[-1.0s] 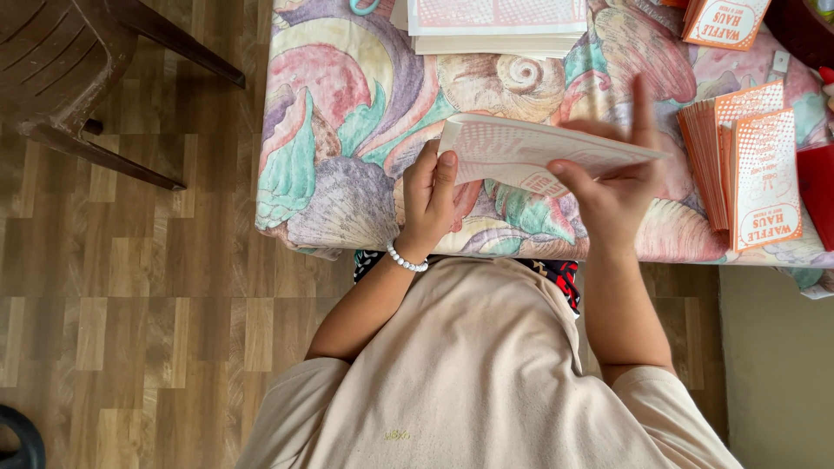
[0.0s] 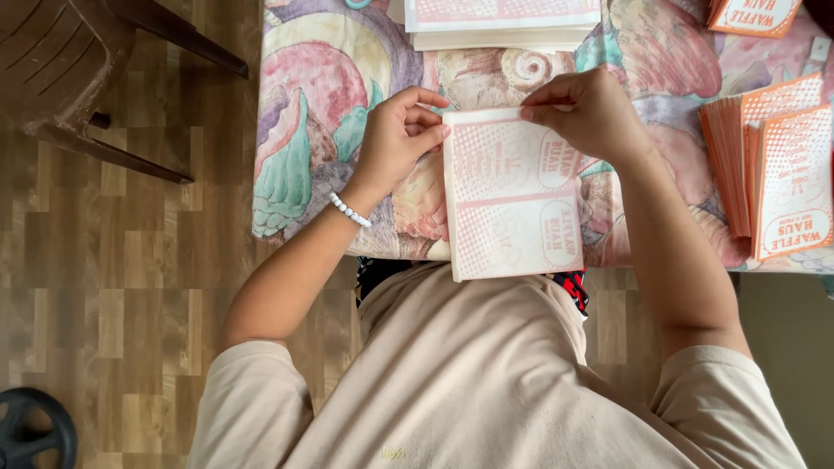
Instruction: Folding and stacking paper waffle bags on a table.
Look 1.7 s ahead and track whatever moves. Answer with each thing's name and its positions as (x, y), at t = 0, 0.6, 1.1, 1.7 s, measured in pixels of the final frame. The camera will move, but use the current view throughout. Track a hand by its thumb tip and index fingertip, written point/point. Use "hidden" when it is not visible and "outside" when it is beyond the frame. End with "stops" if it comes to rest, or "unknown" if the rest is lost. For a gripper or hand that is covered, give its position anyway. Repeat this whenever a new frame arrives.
left hand: (450, 130)/(449, 108) (439, 123)/(450, 115) (435, 114)/(447, 112) (440, 117)/(465, 102)
right hand: (524, 110)/(527, 106) (518, 117)/(519, 112) (514, 113)/(515, 109) (564, 115)/(534, 119)

